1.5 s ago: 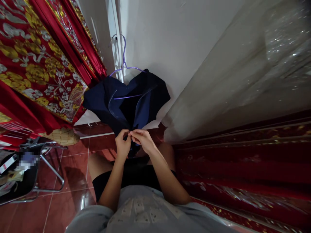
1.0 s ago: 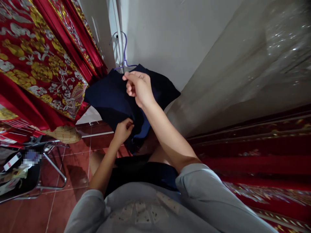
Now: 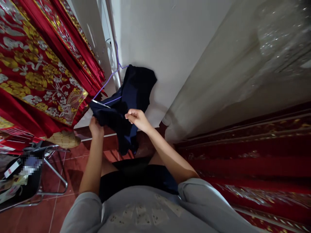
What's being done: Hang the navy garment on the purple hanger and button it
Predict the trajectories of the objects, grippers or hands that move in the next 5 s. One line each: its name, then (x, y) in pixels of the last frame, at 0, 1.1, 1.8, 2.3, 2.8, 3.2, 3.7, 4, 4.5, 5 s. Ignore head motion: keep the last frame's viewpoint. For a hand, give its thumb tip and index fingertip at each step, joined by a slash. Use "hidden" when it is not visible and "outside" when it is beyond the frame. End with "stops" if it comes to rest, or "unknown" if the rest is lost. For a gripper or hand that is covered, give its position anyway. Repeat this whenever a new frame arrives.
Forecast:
navy garment: (127, 107) (132, 141) (124, 127) (132, 122) (123, 122) (122, 125) (136, 109) (133, 110) (136, 104) (128, 149)
purple wire hanger: (119, 69) (119, 69) (119, 69) (130, 65) (127, 67) (126, 68) (118, 69) (117, 69) (122, 61) (109, 105)
left hand: (98, 114)/(98, 118) (126, 128)/(126, 132) (99, 130)/(97, 135) (108, 119)/(104, 124) unknown
right hand: (124, 114)/(128, 118) (124, 129)/(130, 130) (131, 98)/(132, 101) (141, 94)/(145, 97) (139, 97)/(145, 100) (133, 101)/(135, 104) (166, 68)/(166, 69) unknown

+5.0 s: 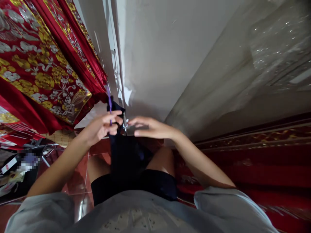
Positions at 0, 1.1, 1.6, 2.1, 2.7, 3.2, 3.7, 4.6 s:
navy garment: (125, 150) (132, 120) (124, 109) (123, 112) (123, 111) (128, 118) (125, 111) (130, 146)
purple wire hanger: (110, 107) (117, 75) stops
left hand: (118, 111)/(125, 113) (122, 125)/(122, 117) (127, 132)/(126, 129) (125, 134)/(118, 130) (132, 132)/(130, 132) (124, 88)/(123, 90) unknown

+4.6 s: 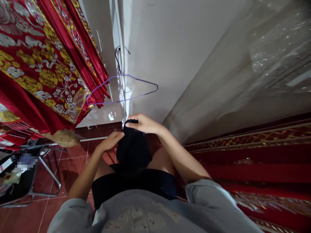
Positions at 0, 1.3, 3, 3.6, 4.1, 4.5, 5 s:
navy garment: (133, 146) (120, 127) (134, 112) (128, 143) (130, 112) (127, 120) (121, 114)
purple wire hanger: (121, 77) (121, 77) (121, 75) (112, 104) (142, 64) (125, 76) (128, 76)
left hand: (124, 132)/(125, 138) (97, 122)/(92, 129) (106, 90)/(105, 93) (125, 95)/(128, 101) unknown
right hand: (126, 125)/(126, 127) (129, 101)/(130, 103) (176, 71)/(153, 85) (130, 121)/(129, 98) (145, 97)/(158, 71) (139, 106)/(142, 83) (129, 131)/(132, 139)

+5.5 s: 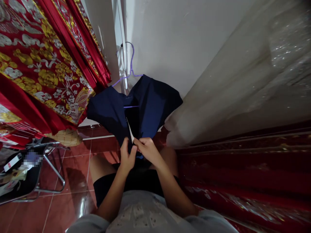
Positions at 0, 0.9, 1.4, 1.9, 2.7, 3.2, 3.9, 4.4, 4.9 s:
navy garment: (135, 113) (133, 110) (132, 110) (130, 108) (138, 111) (137, 113) (129, 111) (134, 114) (140, 111)
left hand: (133, 143)/(132, 140) (131, 135)/(128, 130) (126, 138)/(124, 135) (126, 135)/(126, 131) (137, 137)/(137, 135) (140, 125)/(140, 119) (90, 90)/(91, 97) (105, 110)/(103, 113) unknown
right hand: (133, 138)/(138, 151) (135, 124)/(136, 130) (132, 119)/(133, 124) (132, 119)/(132, 126) (135, 132)/(136, 138) (136, 84)/(135, 98) (135, 118)/(136, 125) (150, 123)/(150, 130) (137, 125)/(139, 133)

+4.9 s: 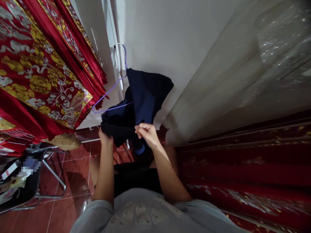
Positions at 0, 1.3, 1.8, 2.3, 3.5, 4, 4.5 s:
navy garment: (137, 111) (126, 130) (136, 123) (135, 126) (138, 119) (139, 114) (144, 110)
purple wire hanger: (124, 76) (124, 76) (136, 70) (134, 72) (121, 78) (124, 76) (131, 63)
right hand: (134, 126)/(136, 134) (126, 102)/(130, 105) (154, 97)/(157, 101) (150, 101)/(157, 107) (160, 86)/(163, 91) unknown

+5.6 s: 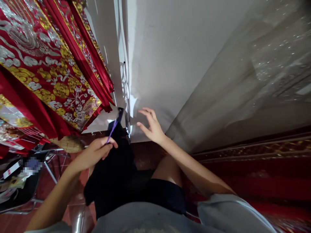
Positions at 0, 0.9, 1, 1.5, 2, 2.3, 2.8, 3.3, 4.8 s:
navy garment: (114, 165) (135, 125) (138, 130) (134, 119) (133, 119) (133, 119) (135, 119) (134, 119) (132, 123)
purple wire hanger: (112, 131) (127, 82) (131, 86) (127, 87) stops
left hand: (114, 145)/(118, 147) (128, 133)/(130, 120) (130, 133)/(131, 124) (135, 142)/(132, 143) (130, 142)/(124, 137) (131, 145)/(123, 135) (137, 150)/(136, 147) (135, 151)/(135, 150) (118, 97)/(118, 100)
right hand: (138, 124)/(137, 113) (173, 87)/(170, 94) (175, 92)/(172, 99) (142, 135)/(143, 137) (133, 146)/(134, 145) (135, 145)/(135, 148) (138, 148)/(138, 151) (137, 148)/(136, 150) (133, 114)/(135, 116)

